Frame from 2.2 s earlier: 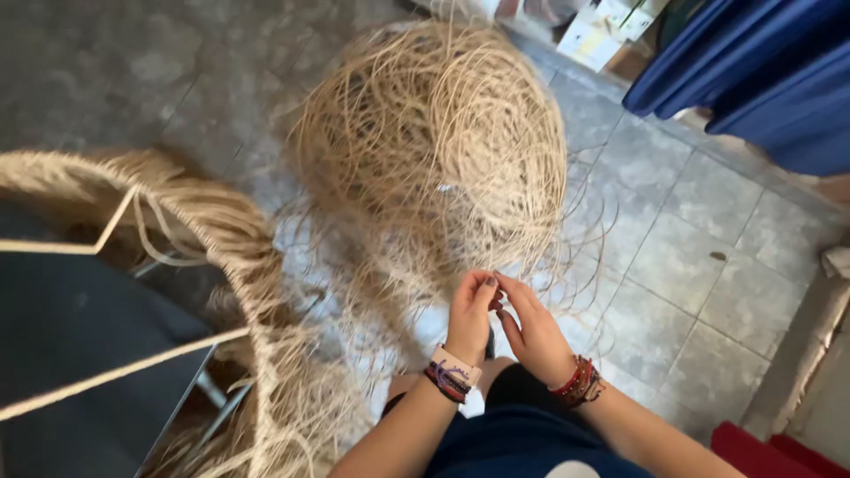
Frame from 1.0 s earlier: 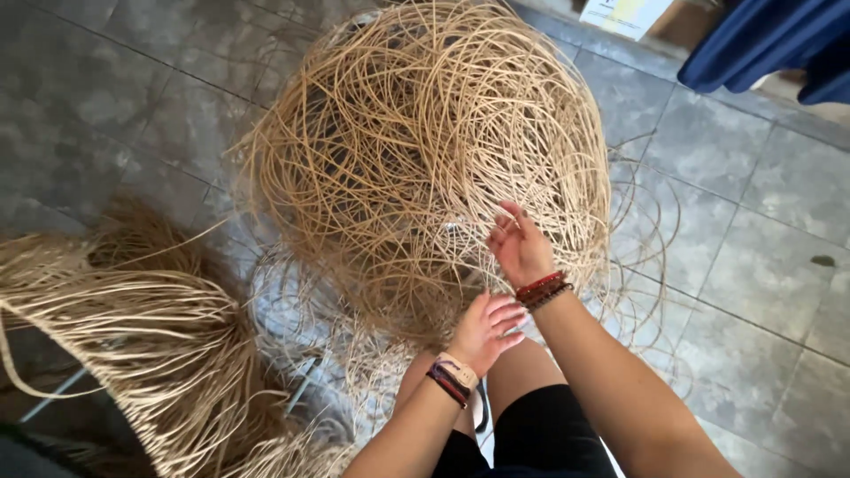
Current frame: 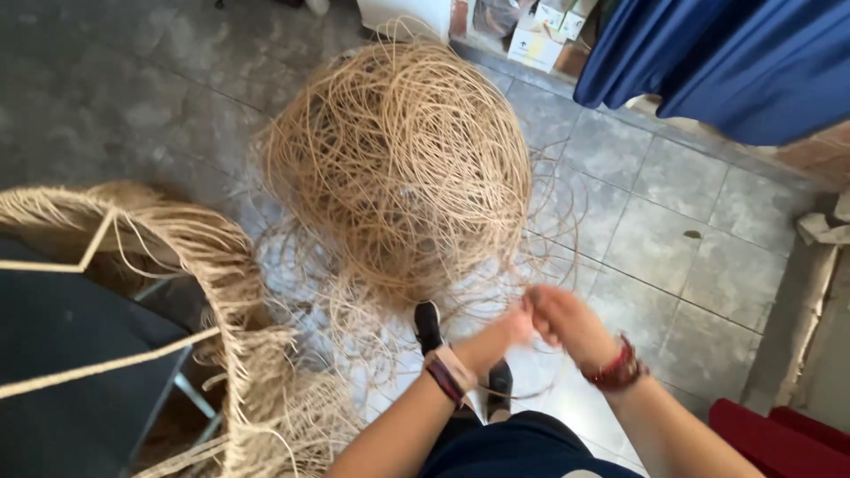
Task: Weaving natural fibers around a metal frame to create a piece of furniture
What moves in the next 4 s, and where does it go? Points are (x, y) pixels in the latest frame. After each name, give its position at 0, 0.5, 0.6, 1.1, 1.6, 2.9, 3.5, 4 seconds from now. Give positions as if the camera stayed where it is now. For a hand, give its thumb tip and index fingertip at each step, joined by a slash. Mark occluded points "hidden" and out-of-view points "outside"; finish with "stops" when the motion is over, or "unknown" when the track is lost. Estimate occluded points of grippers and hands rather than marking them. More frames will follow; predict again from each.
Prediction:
long tan fiber strand: (542, 348) (606, 297) (610, 300) (574, 364) (562, 427) (590, 405) (597, 389) (562, 400)
left hand: (567, 327)/(575, 309) (587, 421)/(585, 431) (594, 381)/(599, 368) (566, 379)/(570, 377) (490, 325)/(516, 370) (530, 460)/(525, 475) (542, 444)/(544, 424) (554, 371)/(566, 377)
right hand: (535, 293)/(527, 315) (595, 311)/(566, 318) (587, 332)/(581, 351) (569, 330)/(537, 313) (568, 400)/(536, 412) (591, 351)/(543, 340) (584, 345)/(558, 369) (534, 396)/(525, 426)

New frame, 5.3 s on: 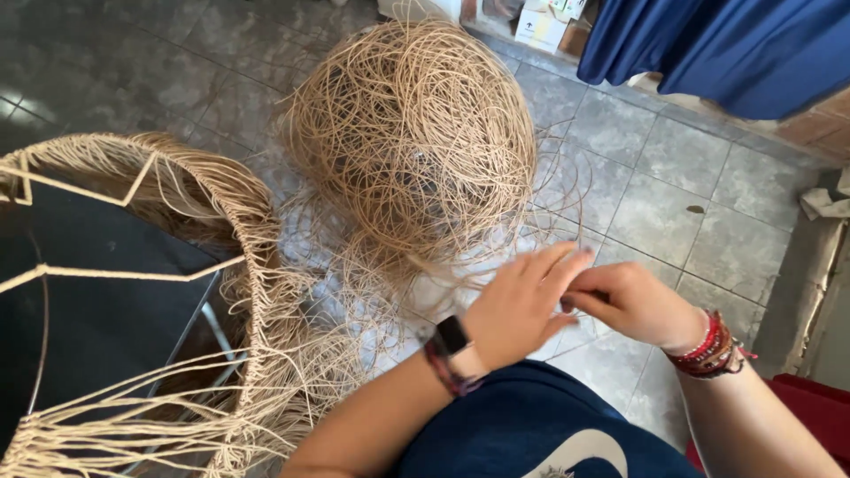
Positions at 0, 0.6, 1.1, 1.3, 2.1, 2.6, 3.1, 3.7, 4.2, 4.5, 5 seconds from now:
long tan fiber strand: (498, 289) (520, 287) (309, 429) (307, 362) (209, 414) (148, 362) (149, 347) (130, 355) (123, 353) (132, 347) (113, 339)
left hand: (577, 320)/(588, 253) (542, 306)/(522, 244) (424, 336)/(381, 286) (317, 386)/(320, 383) (215, 418)/(210, 417) (147, 366)/(144, 371) (155, 359)/(158, 355) (121, 414)/(137, 405) (120, 416)/(124, 405) (116, 404)/(106, 399) (82, 387)/(58, 392)
right hand: (569, 299)/(566, 311) (533, 294)/(526, 294) (426, 304)/(436, 294) (373, 278)/(387, 275) (216, 408)/(226, 400) (160, 344)/(169, 350) (138, 318)/(146, 333) (130, 281)/(137, 293) (116, 288)/(131, 296) (140, 276)/(150, 284) (113, 275)/(109, 294)

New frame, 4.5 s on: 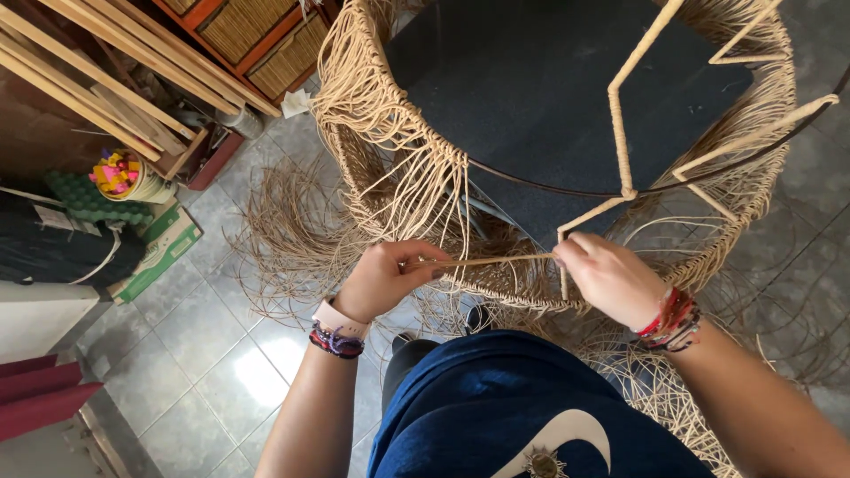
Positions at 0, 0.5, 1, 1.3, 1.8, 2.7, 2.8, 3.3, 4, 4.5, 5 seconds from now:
long tan fiber strand: (494, 260) (509, 266) (514, 189) (527, 218) (545, 208) (523, 219) (515, 227) (514, 223) (507, 221) (496, 234) (494, 227)
left hand: (438, 272)/(447, 258) (466, 258)/(469, 234) (515, 212)/(505, 172) (523, 266)/(527, 258) (535, 189)/(529, 195) (512, 269)/(504, 272) (487, 268)/(496, 283) (529, 249)/(519, 242) (517, 254)/(530, 253) (503, 318)/(491, 332) (486, 315)/(481, 327)
right hand: (571, 261)/(559, 261) (582, 256)/(561, 245) (525, 185)/(522, 182) (532, 239)/(521, 235) (540, 231)/(548, 235) (530, 237)/(522, 234) (522, 228)/(521, 225) (525, 224)/(524, 226) (514, 228)/(508, 227) (517, 228)/(509, 226) (502, 225)/(495, 224)

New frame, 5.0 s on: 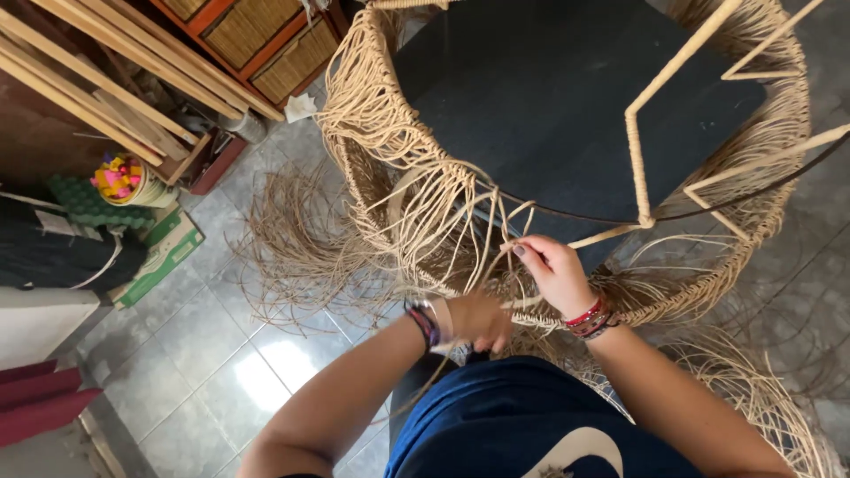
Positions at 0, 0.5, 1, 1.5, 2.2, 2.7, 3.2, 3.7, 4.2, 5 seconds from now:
long tan fiber strand: (506, 250) (505, 242) (503, 244) (508, 246) (513, 242) (536, 229) (536, 203) (534, 203) (523, 237) (448, 226)
left hand: (496, 339)/(492, 352) (522, 295)/(517, 320) (511, 272)/(518, 277) (514, 322)/(510, 337) (510, 263)/(516, 260) (536, 216)/(536, 210) (536, 154)/(533, 158) (536, 145)/(526, 150) (503, 256)/(514, 279) (387, 275)/(395, 262)
right hand: (514, 249)/(506, 247) (514, 243)/(507, 240) (516, 248)/(511, 244) (525, 245)/(520, 242) (519, 256)/(511, 250) (545, 245)/(537, 234) (543, 260)/(526, 260) (541, 274)/(524, 281) (504, 308)/(505, 307) (495, 196)/(492, 185)

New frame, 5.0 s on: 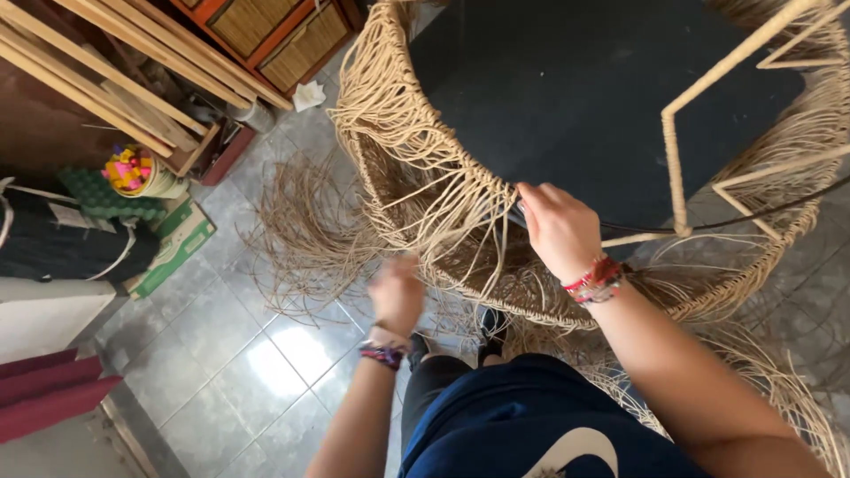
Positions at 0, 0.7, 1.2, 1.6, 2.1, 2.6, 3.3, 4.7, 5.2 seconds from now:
left hand: (408, 277)/(415, 264) (486, 338)/(505, 335) outside outside outside outside outside outside outside
right hand: (523, 201)/(519, 189) (562, 347)/(573, 311) outside outside outside outside outside outside outside

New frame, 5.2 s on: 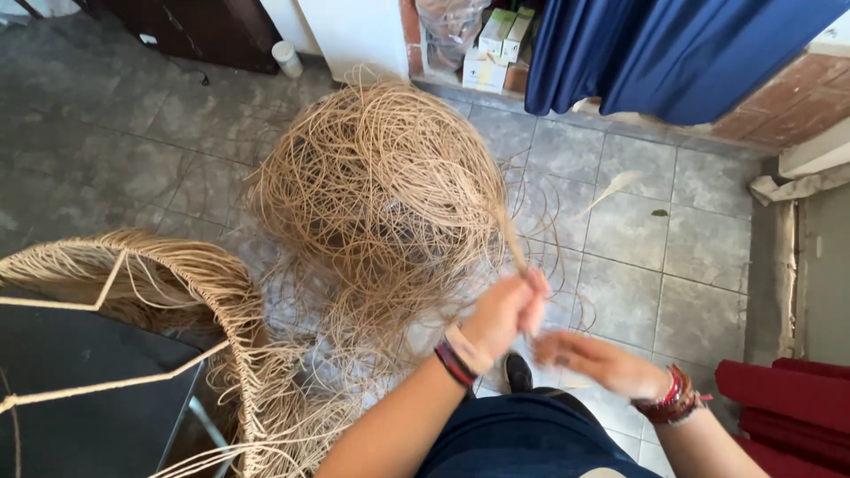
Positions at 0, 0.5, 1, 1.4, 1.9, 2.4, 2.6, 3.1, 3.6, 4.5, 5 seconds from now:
long tan fiber strand: (525, 276) (545, 302) (593, 268) (544, 299) (534, 317) (565, 303) (526, 293) (562, 257) (521, 283) (569, 314) (571, 292)
left hand: (533, 269)/(530, 319) (525, 232)/(542, 224) (573, 312)/(575, 272) (529, 237)/(540, 229) (518, 245)/(518, 223) (560, 336)/(562, 327) (472, 238)/(495, 232) (543, 335)/(550, 328) (500, 235)/(523, 230) (559, 271)/(583, 261) (546, 315)/(549, 321)
right hand: (555, 359)/(536, 361) (564, 332)/(581, 353) (564, 268)/(562, 297) (547, 328)/(566, 355) (535, 338)/(559, 368) (553, 248)/(533, 257) (544, 310)/(534, 329) (560, 228)/(531, 228) (543, 303)/(518, 311) (544, 293)/(531, 322) (615, 299)/(619, 312)

